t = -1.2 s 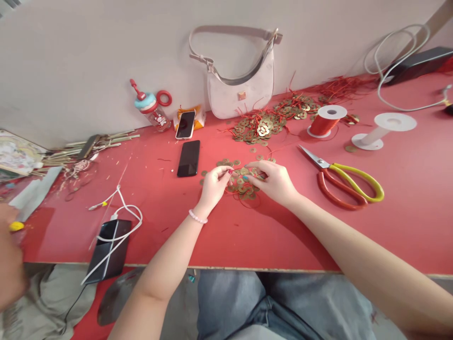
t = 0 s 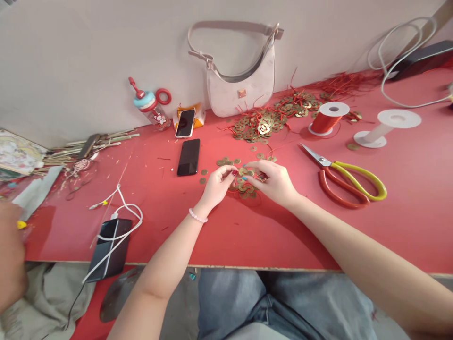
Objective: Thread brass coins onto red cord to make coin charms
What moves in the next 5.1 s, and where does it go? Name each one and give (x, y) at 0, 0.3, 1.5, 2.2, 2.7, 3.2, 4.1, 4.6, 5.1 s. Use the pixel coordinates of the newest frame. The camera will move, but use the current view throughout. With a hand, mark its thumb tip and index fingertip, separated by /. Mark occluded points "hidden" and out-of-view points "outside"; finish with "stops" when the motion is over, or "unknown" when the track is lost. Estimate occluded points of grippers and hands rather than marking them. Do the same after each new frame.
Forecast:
brass coin charm on red cord: (246, 190) (246, 189) (245, 191) (245, 190) (245, 190) (245, 190) (248, 193) (248, 193) (252, 176)
brass coin: (242, 172) (243, 170) (240, 173) (239, 173) (243, 173) (243, 173) (262, 163) hidden hidden
left hand: (238, 171)/(239, 172) (238, 173)/(241, 172) (236, 174)/(238, 173) (235, 173)/(237, 172) (238, 176)/(241, 174) (240, 175)/(241, 173) (225, 165)/(225, 164) (123, 138)/(128, 142) (97, 152)/(95, 155)
right hand: (246, 175)/(244, 169) (246, 174)/(245, 168) (245, 179)/(250, 181) (245, 181)/(249, 184) (244, 177)/(250, 179) (244, 178)/(246, 182) (266, 158)/(260, 160) (404, 95)/(360, 113) outside

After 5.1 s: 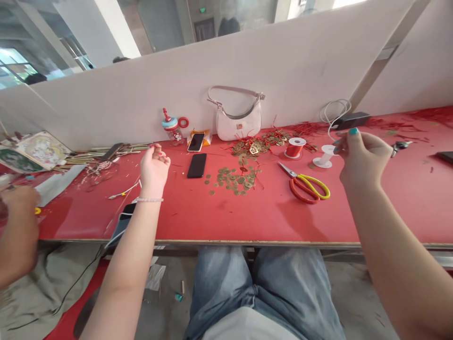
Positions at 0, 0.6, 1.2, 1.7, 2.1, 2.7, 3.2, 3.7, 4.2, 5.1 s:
brass coin charm on red cord: (243, 165) (248, 181) (250, 181) (248, 208) (246, 199) stops
left hand: (154, 146)/(154, 147) (157, 158)/(156, 158) (151, 155)/(153, 157) (179, 152)/(177, 153) (206, 157)/(202, 158) (224, 171)/(223, 170) (226, 176)/(227, 175) (231, 179)/(234, 179) stops
right hand: (352, 127)/(342, 140) (350, 149)/(340, 151) (383, 141)/(366, 149) (331, 139)/(323, 148) (282, 150)/(282, 157) (244, 184)/(243, 178) (242, 181)/(240, 178) (241, 179)/(238, 175) (239, 180)/(237, 177) (243, 181)/(240, 180)

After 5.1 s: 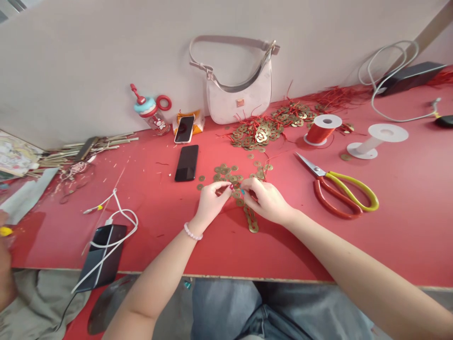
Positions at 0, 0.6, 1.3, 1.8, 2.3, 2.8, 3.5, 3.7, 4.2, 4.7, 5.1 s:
brass coin charm on red cord: (251, 218) (251, 218) (251, 218) (251, 218) (252, 241) (275, 287) (256, 229) (255, 226) (253, 220) (252, 217) (252, 216)
brass coin: (237, 187) (237, 186) (239, 190) (252, 191) hidden hidden hidden hidden hidden hidden hidden
left hand: (232, 187)/(233, 187) (233, 189)/(235, 186) (235, 189)/(237, 188) (216, 181)/(220, 181) (131, 184)/(133, 183) (49, 221)/(52, 223) (179, 175)/(181, 175) (196, 176)/(198, 177) (239, 190)/(243, 189) (238, 192)/(242, 190) (240, 204)/(249, 205)
right hand: (247, 192)/(243, 191) (243, 190)/(242, 185) (243, 194)/(241, 196) (253, 184)/(245, 183) (410, 151)/(396, 149) unknown

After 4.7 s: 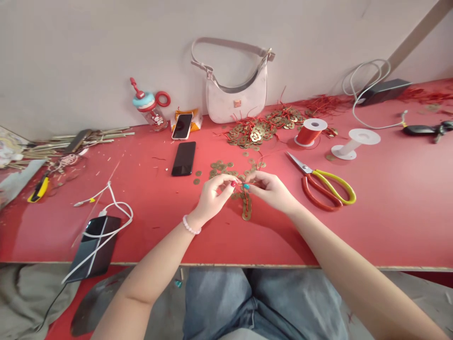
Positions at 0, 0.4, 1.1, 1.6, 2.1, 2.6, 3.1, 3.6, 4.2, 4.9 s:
brass coin charm on red cord: (246, 207) (246, 207) (246, 204) (246, 203) (246, 204) (246, 205) (245, 205) (241, 201) (253, 237) (247, 239)
left hand: (234, 183)/(238, 182) (235, 195)/(243, 197) (238, 211)/(251, 217) (238, 211)/(250, 217) (238, 211)/(246, 217) (236, 212)/(239, 213) (237, 202)/(236, 205) (210, 179)/(210, 181) (167, 172)/(165, 177) (201, 166)/(195, 171)
right hand: (245, 187)/(245, 187) (261, 206)/(255, 208) (264, 215)/(257, 218) (264, 215)/(260, 220) (258, 215)/(260, 222) (255, 213)/(258, 223) (253, 204)/(248, 208) (320, 153)/(305, 162) outside/(452, 175) (317, 197)/(298, 177)

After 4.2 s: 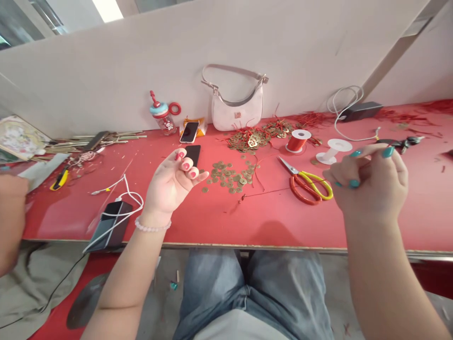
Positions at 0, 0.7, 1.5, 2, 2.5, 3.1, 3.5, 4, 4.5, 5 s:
brass coin charm on red cord: (242, 198) (240, 211) (236, 208) (234, 210) (227, 206) (228, 205) (234, 201) (234, 205) (236, 207) (236, 182)
left hand: (186, 155)/(184, 158) (208, 155)/(204, 157) (210, 153)/(210, 156) (211, 155)/(210, 157) (209, 154)/(207, 154) (207, 156)/(206, 156) (215, 155)/(216, 157) (224, 146)/(225, 149) (226, 136)/(225, 136) (221, 164)/(233, 164)
right hand: (372, 146)/(358, 157) (293, 182)/(280, 169) (245, 207)/(245, 214) (236, 206)/(235, 211) (229, 207)/(228, 211) (231, 201)/(226, 203) (237, 159)/(236, 162) (226, 141)/(227, 145) (228, 195)/(230, 201) (237, 173)/(234, 178)

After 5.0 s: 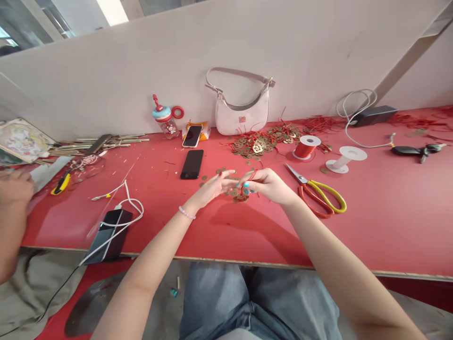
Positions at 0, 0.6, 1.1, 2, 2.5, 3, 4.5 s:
left hand: (224, 173)/(237, 172) (236, 189)/(240, 185) (243, 196)/(247, 195) (240, 192)/(244, 193) (236, 191)/(238, 192) (232, 188)/(234, 189) (236, 194)/(239, 193)
right hand: (242, 185)/(239, 190) (248, 177)/(243, 181) (251, 175)/(246, 179) (250, 169)/(246, 173) (261, 161)/(259, 159) (246, 179)/(248, 183) (242, 187)/(238, 189)

